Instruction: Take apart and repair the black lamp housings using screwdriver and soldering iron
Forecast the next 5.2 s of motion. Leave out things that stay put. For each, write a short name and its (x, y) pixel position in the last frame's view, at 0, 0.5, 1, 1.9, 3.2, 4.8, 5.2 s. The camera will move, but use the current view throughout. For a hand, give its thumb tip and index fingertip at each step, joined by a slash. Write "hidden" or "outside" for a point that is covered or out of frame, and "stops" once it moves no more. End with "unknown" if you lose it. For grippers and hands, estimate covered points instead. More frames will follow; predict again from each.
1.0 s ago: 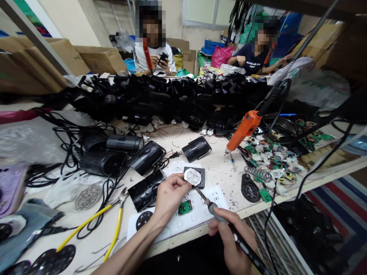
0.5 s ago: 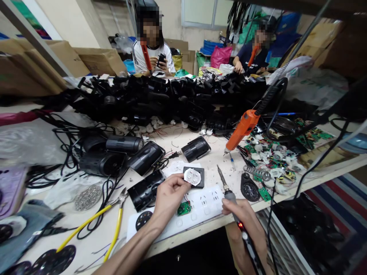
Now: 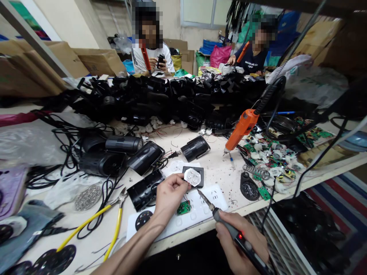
soldering iron: (234, 232) (220, 224) (217, 221) (216, 220) (336, 225) (279, 188) (279, 188)
orange electric screwdriver: (241, 129) (241, 129) (241, 129) (241, 129) (241, 129) (237, 125) (239, 136)
black perforated disc: (144, 219) (144, 219) (144, 219) (144, 219) (144, 219) (146, 222) (138, 229)
left hand: (187, 184)/(185, 189) (188, 184)/(184, 190) (189, 182)/(185, 189) (188, 184)/(185, 189) (189, 183)/(187, 189) (142, 235)/(154, 210) (134, 238)/(147, 221)
right hand: (221, 224)/(220, 215) (206, 213)/(207, 206) (205, 210)/(205, 202) (203, 209)/(203, 202) (296, 190)/(298, 192) (221, 129)/(236, 120) (219, 135)/(234, 130)

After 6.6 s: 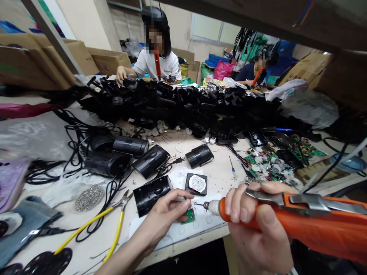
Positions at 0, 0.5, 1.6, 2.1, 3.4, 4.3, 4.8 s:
orange electric screwdriver: (298, 220) (296, 227) (307, 241) (310, 246) (264, 162) (244, 158) (242, 159)
left hand: (192, 201)/(193, 199) (193, 205)/(187, 211) (192, 204)/(192, 206) (196, 205)/(195, 207) (202, 189)/(203, 176) (199, 191)/(203, 176) (198, 190)/(203, 178)
right hand: (265, 208)/(269, 190) (243, 215)/(250, 198) (253, 231)/(262, 210) (266, 239)/(279, 210) (303, 170)/(235, 150) (274, 162)/(225, 149) (268, 164)/(220, 152)

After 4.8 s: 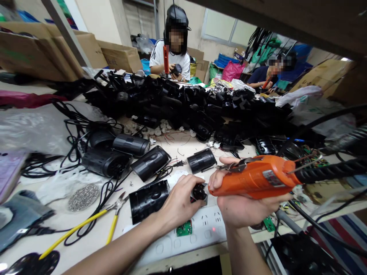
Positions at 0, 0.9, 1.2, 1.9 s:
orange electric screwdriver: (255, 178) (247, 179) (244, 180) (247, 177)
right hand: (289, 189)/(229, 165) (274, 187)/(221, 168) (281, 188)/(220, 169) (284, 186)/(224, 168)

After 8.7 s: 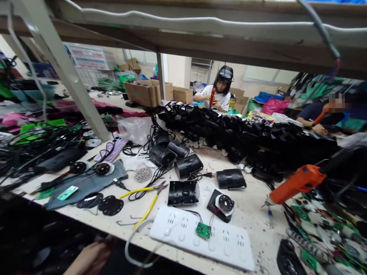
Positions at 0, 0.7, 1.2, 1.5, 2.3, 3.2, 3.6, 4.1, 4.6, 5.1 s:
black perforated disc: (225, 202) (225, 202) (225, 202) (225, 202) (225, 202) (225, 202) (225, 202) (224, 196) (222, 193) hidden
small motor with white LED plate: (224, 206) (224, 206) (224, 206) (224, 206) (224, 206) (224, 206) (224, 206) (222, 200) (220, 198) (217, 201)
small green circuit board: (203, 230) (203, 230) (203, 230) (203, 230) (203, 230) (203, 230) (203, 230) (203, 230) (203, 230) (203, 220)
open black lamp housing half: (183, 192) (183, 192) (183, 192) (183, 192) (183, 193) (166, 213) (170, 215) (171, 202) (168, 200) (167, 190)

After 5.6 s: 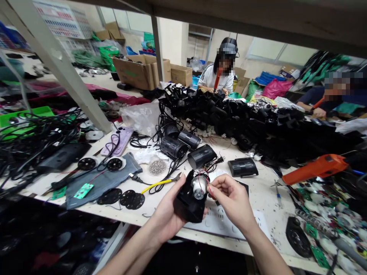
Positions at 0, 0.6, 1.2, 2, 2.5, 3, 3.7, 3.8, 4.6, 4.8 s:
small motor with white LED plate: (199, 187) (197, 191) (198, 192) (196, 194) (198, 196) (175, 194) (149, 178) (151, 180) (174, 189) (181, 191)
small green circuit board: (223, 210) (211, 210) hidden hidden hidden (193, 207) (173, 190) (175, 193) (176, 207) (179, 208)
open black lamp housing half: (190, 199) (191, 201) (194, 202) (193, 203) (195, 204) (173, 194) (146, 179) (149, 183) (173, 190) (181, 192)
left hand: (187, 175)/(203, 184) (190, 176)/(204, 188) (191, 178)/(205, 189) (191, 180)/(204, 191) (193, 180)/(206, 190) (172, 183)/(176, 179) (145, 171)/(146, 164) (148, 172)/(148, 167) unknown
right hand: (208, 186)/(212, 190) (209, 189)/(210, 192) (210, 192)/(211, 196) (212, 196)/(209, 198) (216, 197)/(212, 204) (221, 186)/(213, 188) (179, 194)/(177, 184) (182, 191)/(180, 189) (183, 201)/(182, 209) (186, 203)/(185, 210)

